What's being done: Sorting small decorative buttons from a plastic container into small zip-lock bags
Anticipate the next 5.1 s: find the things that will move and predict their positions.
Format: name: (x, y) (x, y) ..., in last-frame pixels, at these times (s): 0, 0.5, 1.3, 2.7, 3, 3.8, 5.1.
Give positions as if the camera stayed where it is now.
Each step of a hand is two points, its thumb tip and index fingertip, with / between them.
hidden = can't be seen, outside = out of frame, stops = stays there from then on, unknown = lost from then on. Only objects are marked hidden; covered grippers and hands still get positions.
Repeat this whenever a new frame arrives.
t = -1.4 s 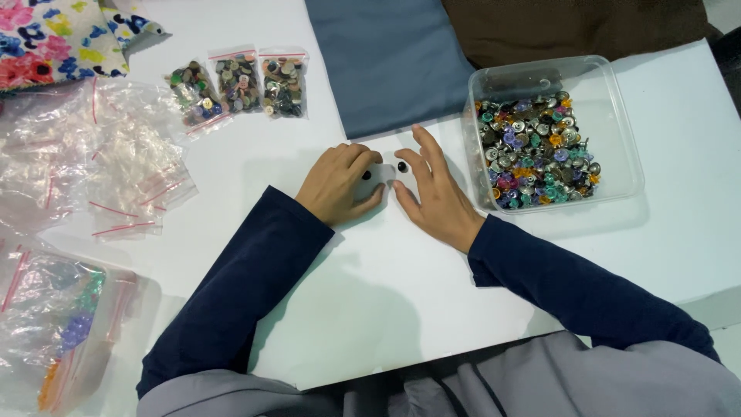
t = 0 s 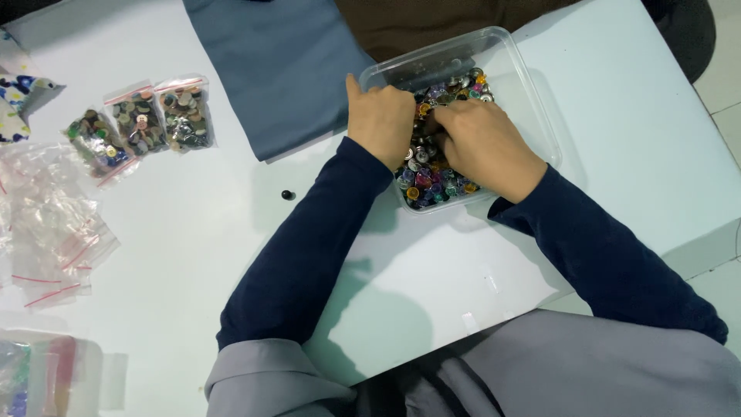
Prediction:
round black button: hidden hidden (368, 113) (221, 217) stops
round black button: hidden hidden (432, 101) (252, 206) stops
left hand: (385, 123)/(399, 133) (403, 120)/(411, 125) (373, 103)/(378, 106) (234, 220)/(225, 210) (233, 221)/(225, 211) (239, 220)/(223, 201) (429, 144)/(423, 113)
right hand: (458, 134)/(445, 134) (468, 104)/(437, 103) (439, 103)/(429, 101) (250, 213)/(255, 201) (252, 214)/(255, 199) (243, 220)/(249, 196) (446, 144)/(436, 99)

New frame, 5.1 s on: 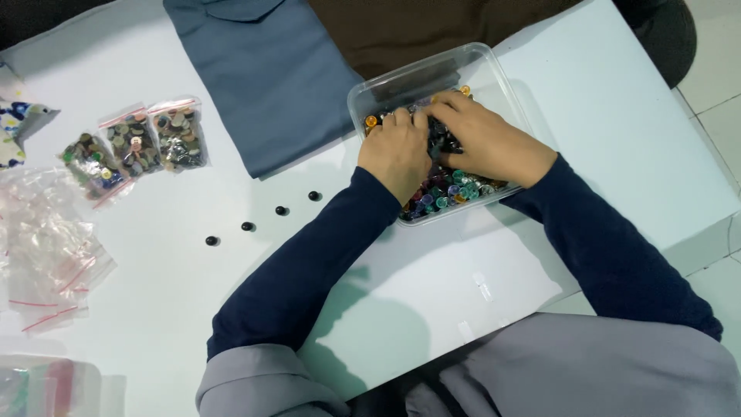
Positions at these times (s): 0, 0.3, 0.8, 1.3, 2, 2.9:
left hand: (420, 155)/(413, 125) (409, 133)/(410, 115) (441, 130)/(438, 108) (422, 107)/(422, 97) (437, 118)/(442, 97) (432, 114)/(431, 110)
right hand: (437, 157)/(424, 113) (440, 134)/(429, 114) (464, 97)/(428, 89) (457, 113)/(427, 93) (445, 110)/(418, 101) (441, 124)/(423, 96)

